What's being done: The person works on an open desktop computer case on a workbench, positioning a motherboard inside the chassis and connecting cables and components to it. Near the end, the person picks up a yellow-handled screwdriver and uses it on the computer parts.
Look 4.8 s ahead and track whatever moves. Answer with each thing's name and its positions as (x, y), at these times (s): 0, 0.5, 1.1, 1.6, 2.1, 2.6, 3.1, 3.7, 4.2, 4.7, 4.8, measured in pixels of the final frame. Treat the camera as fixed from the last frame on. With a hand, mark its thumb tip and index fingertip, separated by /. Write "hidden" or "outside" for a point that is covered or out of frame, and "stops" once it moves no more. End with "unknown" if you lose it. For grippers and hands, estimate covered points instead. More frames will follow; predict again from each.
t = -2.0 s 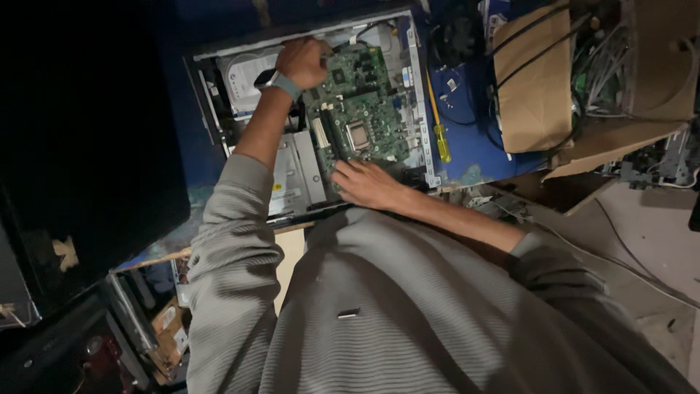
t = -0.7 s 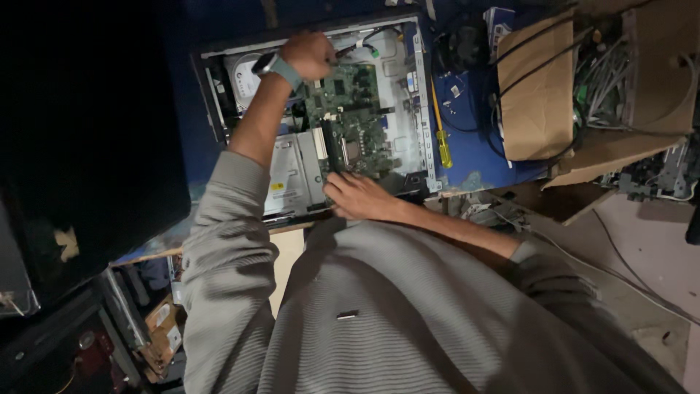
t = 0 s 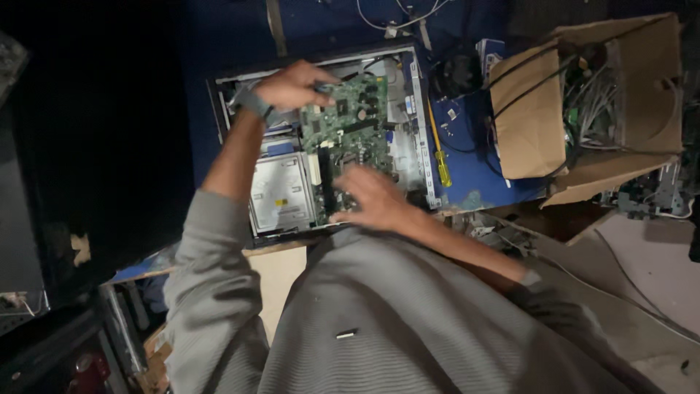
green motherboard: (348, 137) (400, 117) (467, 116) (442, 131) (396, 136) (371, 147) (359, 139) (359, 133) (358, 139) stops
hard drive in cage with blue handle: (260, 101) (260, 101) (276, 101) (273, 95) (271, 89) (270, 89) (271, 92) (271, 91) (272, 89) (275, 99) (277, 100)
left hand: (335, 105)/(343, 83) (362, 69)/(374, 39) (272, 137)/(271, 126) (260, 94)/(252, 88) (257, 85)/(246, 80) (257, 83)/(248, 78) (258, 82)/(247, 78) (257, 82)/(247, 78) (257, 85)/(247, 81) (265, 107)/(256, 101) (267, 111)/(257, 105)
right hand: (339, 214)/(346, 179) (453, 134)/(452, 126) (498, 148)/(496, 137) (474, 152)/(473, 144) (432, 142)/(439, 134) (402, 153)/(406, 142) (385, 146)/(392, 136) (378, 134)/(405, 112) (374, 151)/(407, 124) (350, 138)/(336, 88) (353, 137)/(336, 87)

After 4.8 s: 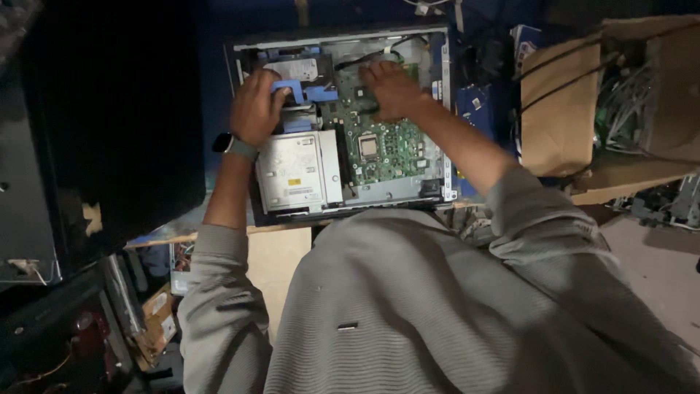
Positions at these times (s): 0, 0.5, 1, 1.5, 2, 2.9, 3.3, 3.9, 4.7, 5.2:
green motherboard: (380, 126) (380, 123) (387, 144) stops
left hand: (287, 88)/(277, 80) (285, 87)/(276, 80) (284, 86)/(274, 79) (287, 98)/(277, 90) (283, 112)/(281, 94) (280, 107)/(288, 99) (280, 108)/(284, 96) (258, 109)/(227, 93) (266, 140)/(215, 112) (267, 164)/(241, 144)
right hand: (371, 120)/(359, 66) (378, 119)/(364, 68) (385, 137)/(374, 90) (377, 141)/(369, 87) (315, 86)/(316, 87) (313, 76)/(318, 64) (313, 86)/(324, 89) (314, 68)/(314, 63) (443, 175)/(453, 161) (439, 177)/(453, 163)

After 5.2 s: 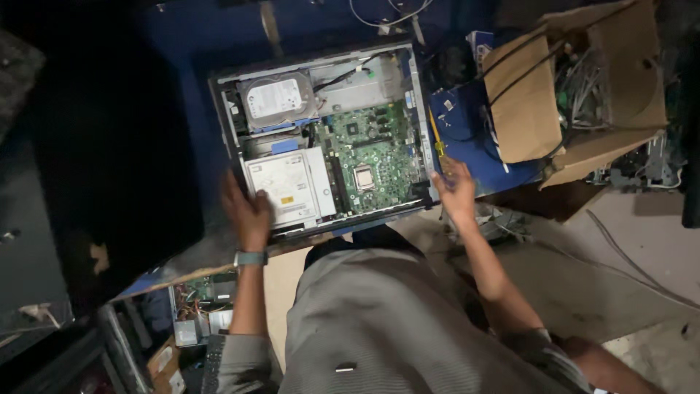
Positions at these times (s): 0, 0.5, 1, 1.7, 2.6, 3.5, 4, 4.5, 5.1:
green motherboard: (372, 156) (373, 158) (374, 157) (373, 156) (373, 150) (374, 149) (376, 136) stops
left hand: (264, 186)/(237, 172) (364, 133)/(368, 98) (357, 119)/(360, 109) (357, 115)/(364, 106) (355, 105)/(357, 96) (359, 102)/(364, 86) (258, 194)/(236, 193) (320, 180)/(301, 162) (346, 194)/(350, 173)
right hand: (431, 174)/(441, 159) (404, 204)/(403, 193) (392, 183)/(387, 166) (391, 200)/(383, 187) (389, 190)/(386, 181) (389, 190)/(385, 179) (421, 163)/(434, 145) (391, 135)/(390, 97) (373, 134)/(358, 92)

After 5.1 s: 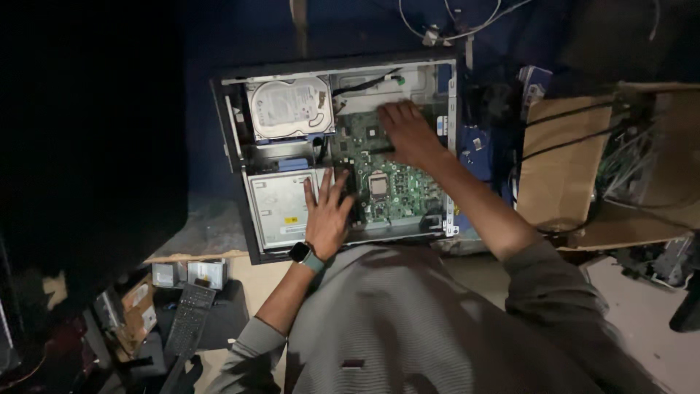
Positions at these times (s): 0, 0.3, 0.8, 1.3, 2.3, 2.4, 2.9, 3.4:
left hand: (342, 220)/(351, 200) (342, 228)/(352, 203) (342, 222)/(352, 202) (365, 243)/(363, 234) (321, 232)/(324, 222) (328, 246)/(328, 237) (332, 256)/(330, 243) (332, 255)/(330, 244)

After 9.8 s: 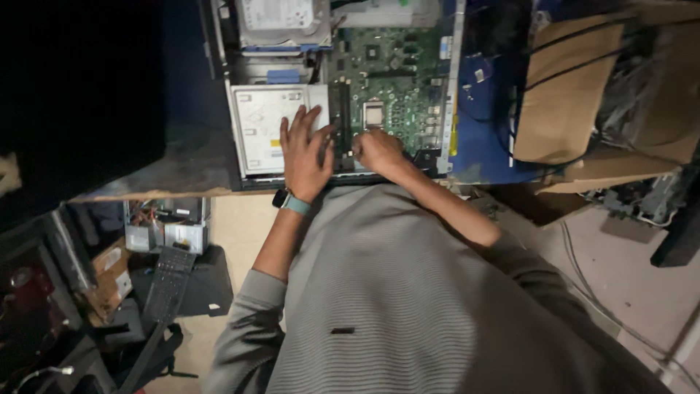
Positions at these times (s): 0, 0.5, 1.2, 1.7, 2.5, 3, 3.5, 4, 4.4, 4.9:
right hand: (358, 154)/(357, 150) (476, 103)/(477, 97) (444, 115)/(448, 108) (371, 76)/(369, 67) (357, 80)/(357, 72) (357, 79)/(358, 74) (357, 79)/(359, 68) (475, 97)/(476, 92) (465, 93)/(466, 88) (439, 75)/(439, 66)

